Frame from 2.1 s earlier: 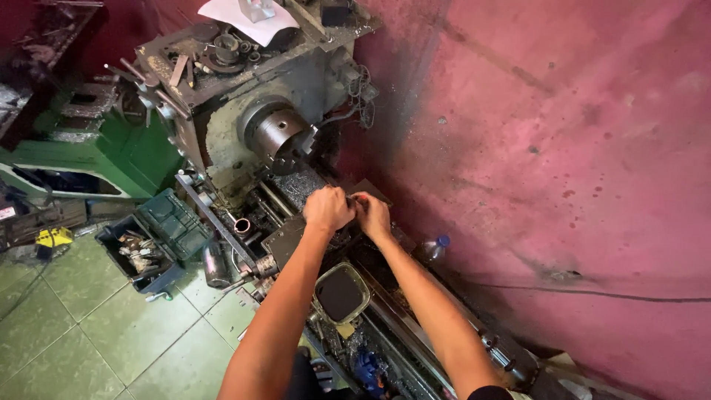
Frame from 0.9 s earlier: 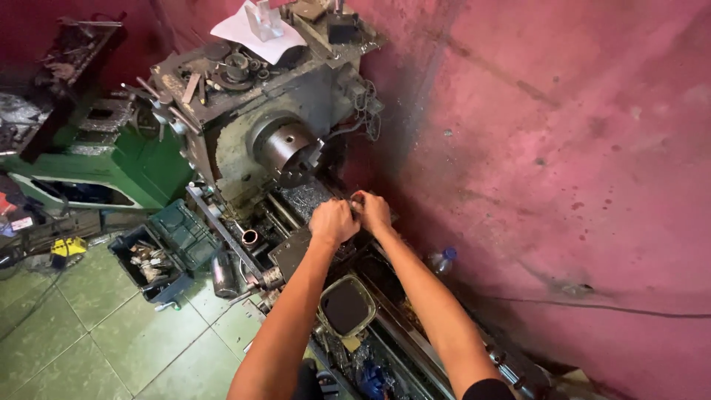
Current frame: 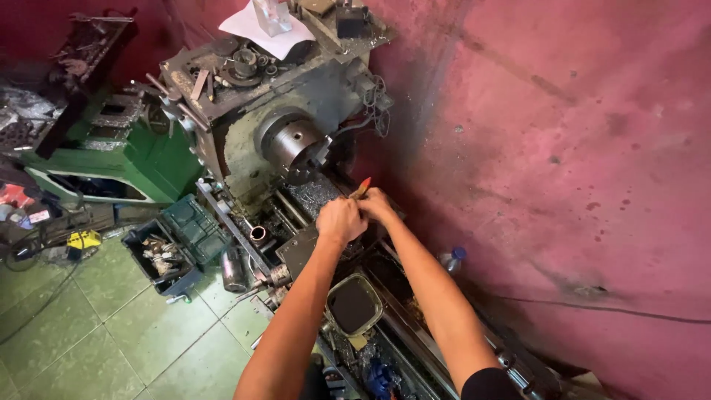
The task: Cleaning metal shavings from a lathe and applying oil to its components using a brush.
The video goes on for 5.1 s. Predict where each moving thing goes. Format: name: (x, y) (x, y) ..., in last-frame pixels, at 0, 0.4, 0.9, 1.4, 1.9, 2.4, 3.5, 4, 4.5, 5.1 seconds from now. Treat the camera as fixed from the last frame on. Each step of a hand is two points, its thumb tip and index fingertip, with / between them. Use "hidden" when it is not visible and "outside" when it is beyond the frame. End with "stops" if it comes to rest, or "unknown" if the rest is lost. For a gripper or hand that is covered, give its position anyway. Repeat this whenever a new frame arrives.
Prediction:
paintbrush with red-tipped handle: (359, 191) (360, 197) (361, 204) (370, 218) (387, 227) (397, 233) (398, 239) (393, 233) (391, 228) (390, 226)
right hand: (345, 203)/(355, 196) (345, 198)/(345, 194) (358, 207)/(356, 200) (369, 218)/(368, 212) (382, 231)/(381, 224) (391, 235)/(390, 229) (387, 240)/(388, 235) (379, 237)/(378, 234) (379, 234)/(378, 235) (379, 230)/(381, 227)

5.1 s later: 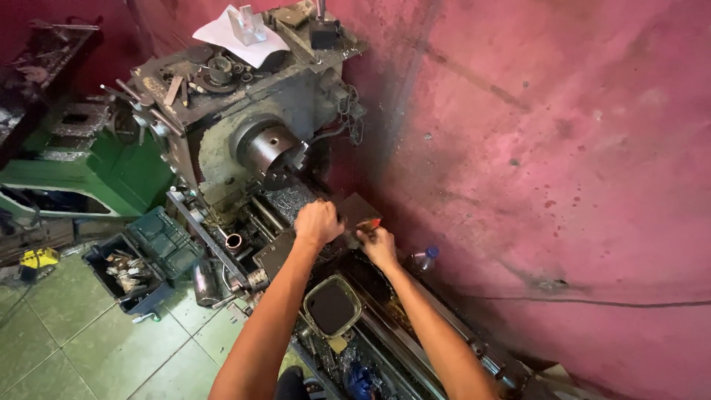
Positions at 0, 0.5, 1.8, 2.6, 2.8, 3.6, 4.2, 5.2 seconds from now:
paintbrush with red-tipped handle: (367, 227) (365, 229) (362, 229) (376, 237) (371, 252) (373, 231) (361, 230) (362, 224)
right hand: (355, 231)/(357, 228) (351, 232)/(355, 229) (348, 237)/(352, 234) (371, 238)/(372, 231) (357, 250)/(357, 245) (369, 233)/(369, 226) (352, 237)/(355, 234) (357, 228)/(357, 224)

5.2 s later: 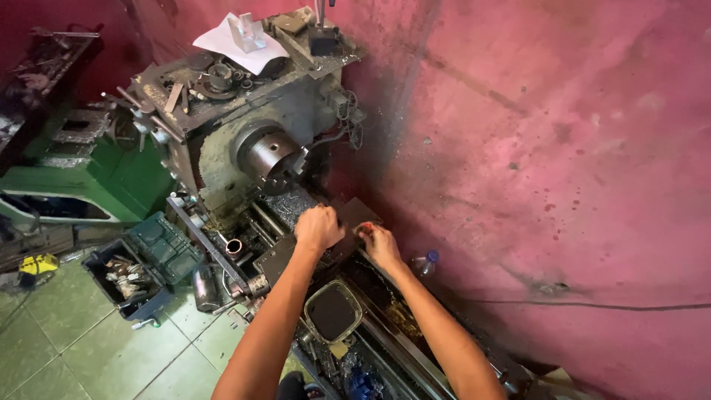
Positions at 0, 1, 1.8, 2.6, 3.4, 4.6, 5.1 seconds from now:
paintbrush with red-tipped handle: (363, 229) (357, 225) (360, 218) (352, 206) (344, 207) (358, 209) (369, 219)
right hand: (358, 233)/(358, 228) (350, 229)/(353, 225) (356, 218)/(359, 217) (340, 213)/(344, 210) (342, 206)/(341, 201) (349, 212)/(353, 210) (362, 222)/(363, 217)

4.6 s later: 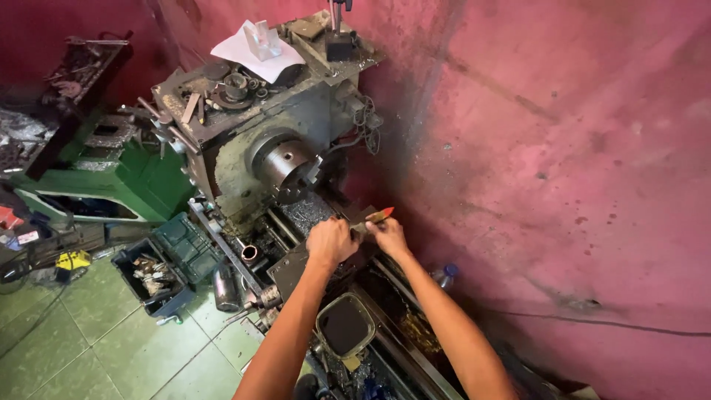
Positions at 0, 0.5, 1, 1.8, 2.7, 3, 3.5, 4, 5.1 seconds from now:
paintbrush with red-tipped handle: (373, 219) (385, 229) (394, 233) (392, 234) (404, 233) (400, 236) (399, 235) (402, 225) (395, 223)
right hand: (364, 222)/(368, 219) (378, 233)/(378, 227) (387, 235)/(389, 232) (384, 239)/(384, 234) (400, 236)/(398, 229) (391, 239)/(392, 234) (394, 237)/(394, 231) (398, 226)/(399, 224) (394, 224)/(394, 221)

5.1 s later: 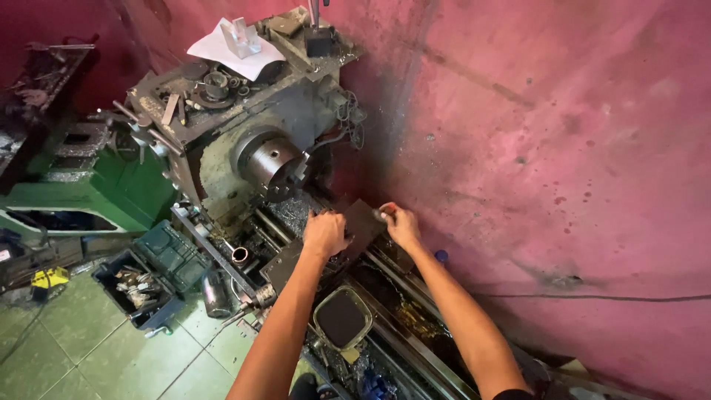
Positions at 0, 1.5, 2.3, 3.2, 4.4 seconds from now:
paintbrush with red-tipped handle: (384, 214) (362, 201) (365, 194) (366, 197) (378, 218)
right hand: (383, 215)/(383, 212) (361, 207)/(364, 206) (364, 197)/(362, 193) (366, 199)/(367, 198) (371, 220)/(374, 219)

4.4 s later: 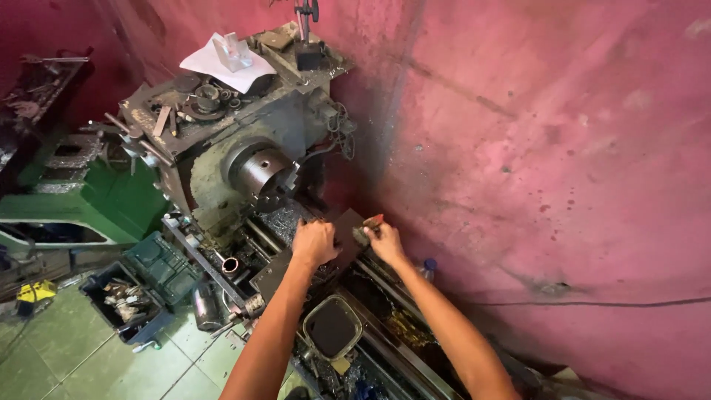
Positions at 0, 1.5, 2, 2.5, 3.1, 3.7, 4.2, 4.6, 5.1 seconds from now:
paintbrush with red-tipped handle: (369, 226) (348, 317) (342, 320) (362, 320) (373, 326) (374, 324) (379, 324) (360, 355) (382, 329)
square plastic tub of dark oil: (332, 327) (332, 327) (329, 324) (326, 331) (321, 337) (318, 342) (315, 343) (312, 336) (324, 331)
left hand: (340, 250)/(327, 235) (312, 338)/(292, 321) (319, 336)/(298, 320) (310, 331)/(301, 316) (302, 336)/(295, 318) (300, 334)/(297, 316) (297, 332)/(293, 319) (295, 326)/(292, 314) (310, 330)/(304, 316)
right hand: (362, 228)/(365, 227) (342, 320)/(342, 313) (335, 324)/(345, 326) (353, 320)/(357, 312) (370, 325)/(378, 317) (372, 322)/(378, 313) (374, 328)/(379, 322) (357, 368)/(353, 365) (377, 338)/(382, 326)

